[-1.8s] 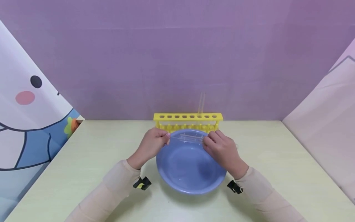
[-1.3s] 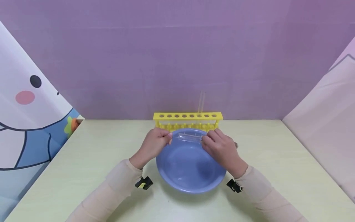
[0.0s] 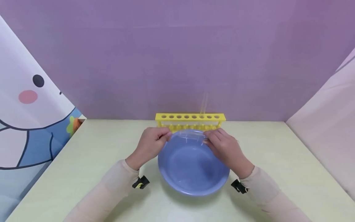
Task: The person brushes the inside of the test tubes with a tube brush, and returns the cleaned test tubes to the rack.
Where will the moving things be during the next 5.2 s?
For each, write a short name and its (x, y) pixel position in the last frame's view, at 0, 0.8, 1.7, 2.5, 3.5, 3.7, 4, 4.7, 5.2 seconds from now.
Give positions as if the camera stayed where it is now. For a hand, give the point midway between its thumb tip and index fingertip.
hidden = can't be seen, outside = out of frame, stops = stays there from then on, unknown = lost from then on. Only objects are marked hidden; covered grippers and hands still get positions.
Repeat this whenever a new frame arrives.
wire tube brush with brown bristles: (195, 136) (194, 139) (194, 146) (193, 146) (193, 139) (192, 139) (190, 139) (188, 140) (185, 140)
clear glass test tube: (209, 138) (209, 141) (208, 146) (211, 147) (211, 142) (211, 142) (211, 143) (213, 144) (215, 144)
left hand: (168, 138) (167, 139) (160, 143) (157, 142) (162, 137) (160, 137) (158, 137) (155, 137) (154, 139)
right hand: (203, 139) (204, 143) (203, 148) (206, 150) (208, 144) (207, 145) (207, 145) (211, 146) (213, 146)

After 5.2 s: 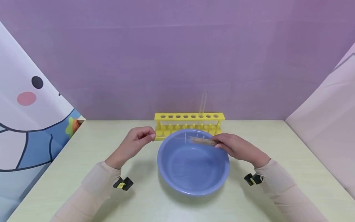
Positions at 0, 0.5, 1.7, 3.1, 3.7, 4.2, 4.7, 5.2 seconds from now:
wire tube brush with brown bristles: (185, 139) (186, 140) (186, 141) (183, 137) (180, 137) (179, 136) (176, 135) (168, 133)
clear glass test tube: (214, 143) (217, 144) (218, 146) (216, 145) (215, 144) (217, 144) (220, 144) (228, 143)
left hand: (153, 139) (154, 140) (153, 141) (149, 133) (144, 132) (144, 134) (141, 133) (132, 132)
right hand: (213, 145) (216, 147) (221, 149) (218, 149) (222, 149) (227, 148) (229, 148) (235, 148)

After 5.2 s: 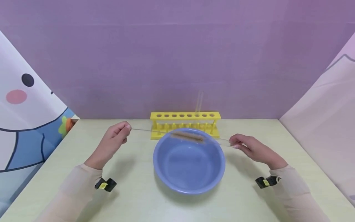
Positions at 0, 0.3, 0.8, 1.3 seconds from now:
wire tube brush with brown bristles: (164, 133) (161, 136) (162, 141) (164, 144)
clear glass test tube: (224, 142) (231, 133) (234, 107) (225, 105)
right hand: (231, 147) (233, 140) (232, 115) (225, 95)

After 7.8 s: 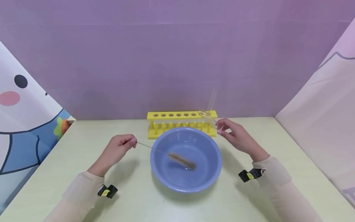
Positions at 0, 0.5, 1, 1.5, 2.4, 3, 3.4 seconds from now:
wire tube brush with brown bristles: (164, 153) (158, 148) (155, 142) (152, 131) (155, 131) (153, 131) (154, 136)
clear glass test tube: (214, 122) (213, 133) (213, 141) stops
left hand: (134, 144) (127, 140) (118, 134) (110, 129) (115, 129) (112, 125) (109, 127)
right hand: (216, 130) (218, 139) (217, 145) (217, 145) (216, 142) stops

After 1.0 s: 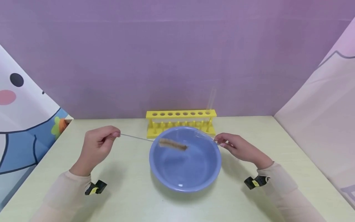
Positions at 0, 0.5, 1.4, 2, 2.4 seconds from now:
wire tube brush with brown bristles: (154, 141) (151, 131) (154, 131) (152, 130) (153, 135)
left hand: (116, 133) (108, 129) (113, 128) (110, 125) (107, 127)

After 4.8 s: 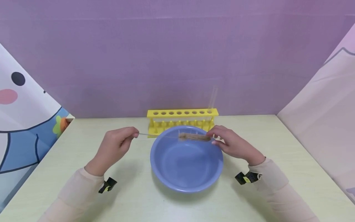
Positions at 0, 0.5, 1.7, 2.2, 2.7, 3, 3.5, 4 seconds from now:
wire tube brush with brown bristles: (174, 137) (176, 136) (185, 133) (189, 136) (191, 139) stops
left hand: (135, 136) (138, 135) (151, 136) (156, 140) (157, 144) (159, 145) (162, 146) (163, 145)
right hand: (209, 141) (206, 140) (200, 137) (199, 138) stops

